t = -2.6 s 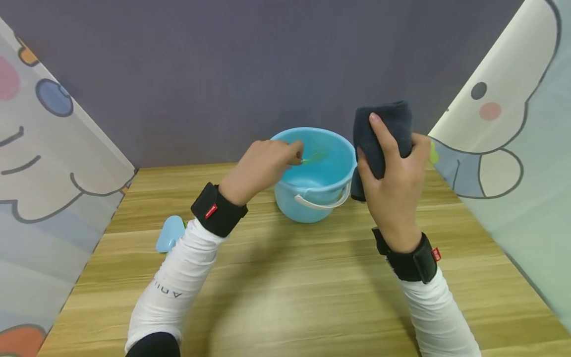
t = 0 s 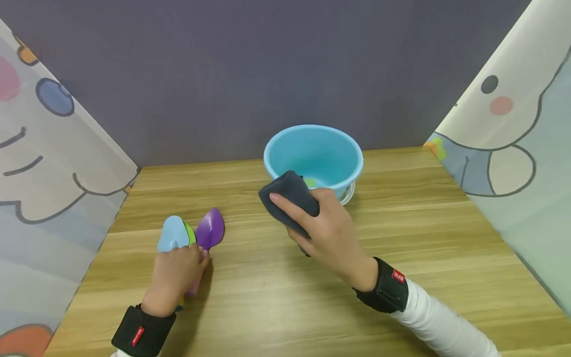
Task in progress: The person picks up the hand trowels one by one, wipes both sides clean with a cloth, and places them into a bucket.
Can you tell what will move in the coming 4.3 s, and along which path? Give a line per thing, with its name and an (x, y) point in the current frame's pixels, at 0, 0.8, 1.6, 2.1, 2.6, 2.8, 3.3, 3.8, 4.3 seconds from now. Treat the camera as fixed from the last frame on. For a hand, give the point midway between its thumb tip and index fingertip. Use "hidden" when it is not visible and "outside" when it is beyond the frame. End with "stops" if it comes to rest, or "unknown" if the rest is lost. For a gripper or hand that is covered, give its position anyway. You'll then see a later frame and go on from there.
dark gray cloth: (291, 203) (301, 204) (317, 191) (338, 174) (336, 157) (329, 159) (330, 162) (336, 162) (342, 159)
purple trowel with pink handle: (204, 249) (200, 230) (229, 177) (283, 157) (315, 161) (313, 164) (315, 168) (317, 168) (319, 170)
left hand: (193, 265) (188, 246) (215, 192) (267, 172) (296, 178) (296, 181) (299, 185) (303, 186) (305, 188)
right hand: (282, 212) (292, 213) (308, 198) (328, 178) (327, 160) (321, 162) (323, 165) (328, 164) (333, 161)

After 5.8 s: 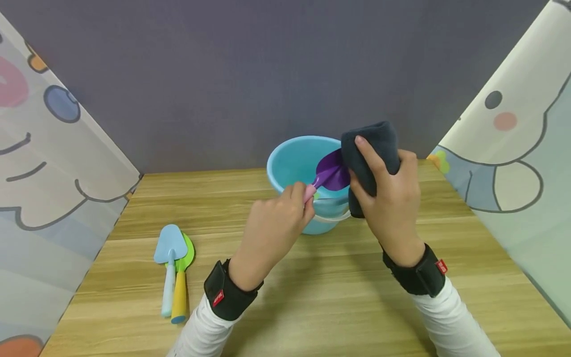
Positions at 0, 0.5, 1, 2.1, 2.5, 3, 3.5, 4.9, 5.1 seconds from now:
dark gray cloth: (369, 160) (377, 156) (384, 154) (387, 155) (389, 155) (378, 160) (353, 173) (336, 182) (337, 183)
purple trowel with pink handle: (319, 182) (318, 181) (311, 179) (306, 175) (304, 175) (305, 177) (308, 181) (317, 184) (318, 185)
left hand: (304, 200) (302, 198) (296, 194) (290, 190) (290, 189) (290, 187) (293, 188) (302, 191) (303, 191)
right hand: (361, 155) (370, 148) (377, 145) (380, 147) (382, 147) (372, 152) (341, 173) (325, 183) (326, 181)

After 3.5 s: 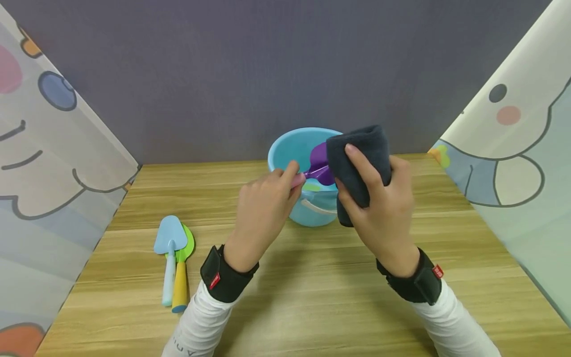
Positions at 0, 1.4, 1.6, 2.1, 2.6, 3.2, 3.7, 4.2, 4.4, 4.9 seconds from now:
dark gray cloth: (358, 167) (340, 175) (341, 176) (343, 175) (344, 174) (355, 171) (365, 167) (375, 163) (379, 160) (385, 155)
purple trowel with pink handle: (311, 174) (321, 177) (321, 178) (323, 178) (323, 178) (325, 180) (325, 180) (323, 179) (321, 178) (314, 175)
left hand: (296, 181) (305, 184) (306, 184) (308, 183) (307, 184) (311, 183) (310, 184) (308, 182) (307, 181) (302, 173)
right hand: (346, 167) (329, 176) (330, 174) (333, 173) (333, 172) (345, 167) (354, 161) (367, 154) (370, 151) (378, 144)

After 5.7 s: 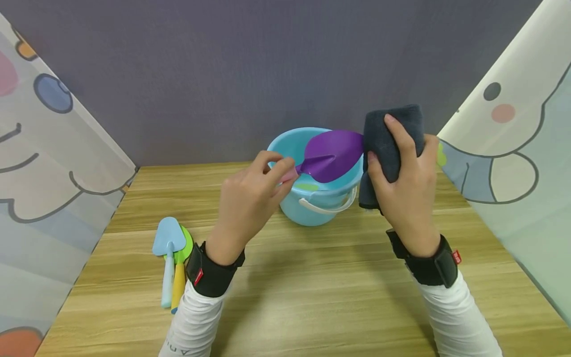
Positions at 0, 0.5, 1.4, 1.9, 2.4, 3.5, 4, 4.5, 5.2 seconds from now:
dark gray cloth: (392, 149) (393, 148) (371, 164) (338, 174) (339, 173) (350, 168) (358, 165) (367, 161) (380, 155)
purple trowel with pink handle: (303, 168) (298, 162) (302, 159) (315, 168) stops
left hand: (291, 170) (287, 167) (293, 167) (305, 177) stops
right hand: (386, 136) (388, 135) (360, 162) (329, 176) (331, 173) (342, 166) (349, 162) (359, 155) (372, 148)

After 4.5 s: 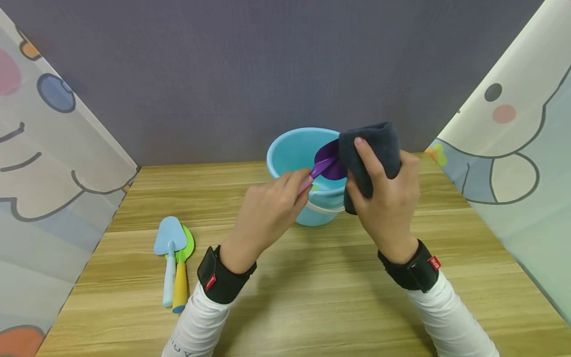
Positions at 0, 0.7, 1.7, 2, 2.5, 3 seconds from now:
dark gray cloth: (368, 161) (382, 155) (388, 152) (384, 157) (367, 165) (361, 167)
purple trowel with pink handle: (318, 171) (316, 170) (301, 163) (299, 155) (307, 172) (316, 185)
left hand: (308, 179) (307, 178) (289, 171) (287, 157) (301, 171) (316, 178)
right hand: (360, 155) (374, 148) (380, 144) (373, 148) (358, 158) (352, 161)

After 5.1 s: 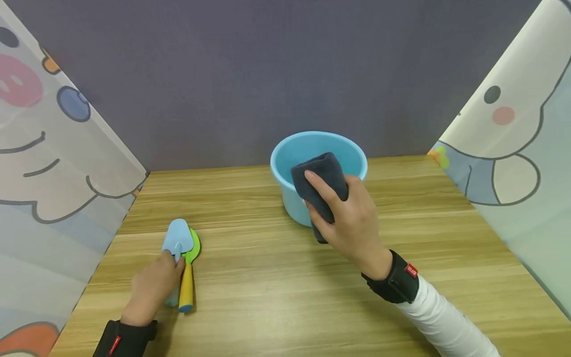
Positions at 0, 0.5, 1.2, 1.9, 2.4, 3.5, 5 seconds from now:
dark gray cloth: (319, 188) (316, 191) (318, 190) (352, 168) (335, 172) (340, 174) (366, 161)
light blue trowel: (176, 256) (171, 260) (198, 209) (313, 160) (322, 172) (323, 178) (318, 177)
green trowel with yellow handle: (188, 264) (194, 260) (198, 255) stops
left hand: (167, 272) (166, 272) (187, 221) (301, 172) (310, 185) (312, 193) (306, 191)
right hand: (310, 190) (307, 192) (310, 191) (345, 164) (330, 171) (336, 173) (360, 155)

